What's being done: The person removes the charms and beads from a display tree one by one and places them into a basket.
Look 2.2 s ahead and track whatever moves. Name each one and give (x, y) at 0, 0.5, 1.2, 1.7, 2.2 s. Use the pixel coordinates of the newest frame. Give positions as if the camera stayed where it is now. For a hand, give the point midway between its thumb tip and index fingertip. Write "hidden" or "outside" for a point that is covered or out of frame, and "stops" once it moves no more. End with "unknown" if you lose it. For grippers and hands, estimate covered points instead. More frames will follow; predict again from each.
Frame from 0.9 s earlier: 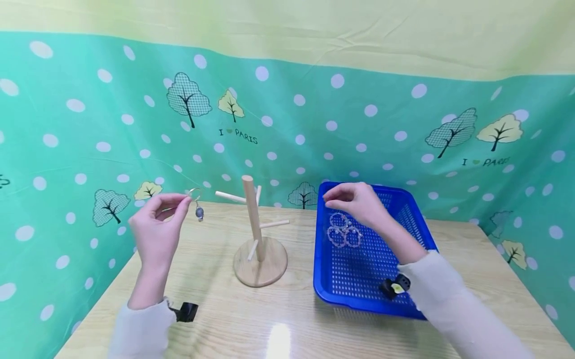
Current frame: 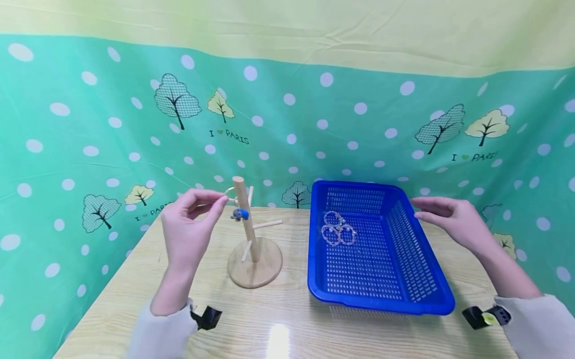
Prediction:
blue charm keychain with gold ring: (239, 208) (275, 219) (328, 227) (334, 252) (333, 263)
left hand: (218, 197) (262, 209) (321, 218) (336, 240) (335, 251)
right hand: (415, 207) (427, 239) (426, 243) stops

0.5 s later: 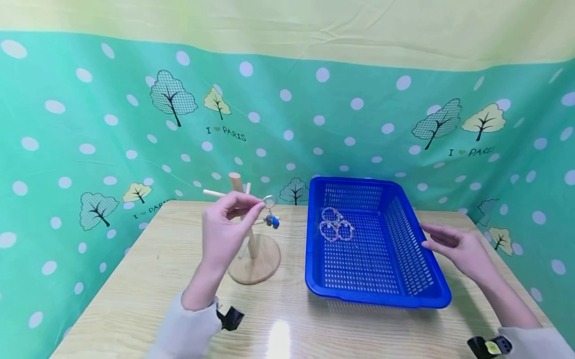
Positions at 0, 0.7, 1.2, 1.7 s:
blue charm keychain with gold ring: (271, 215) (325, 223) (331, 247) (330, 259)
left hand: (259, 205) (318, 215) (333, 236) (332, 247)

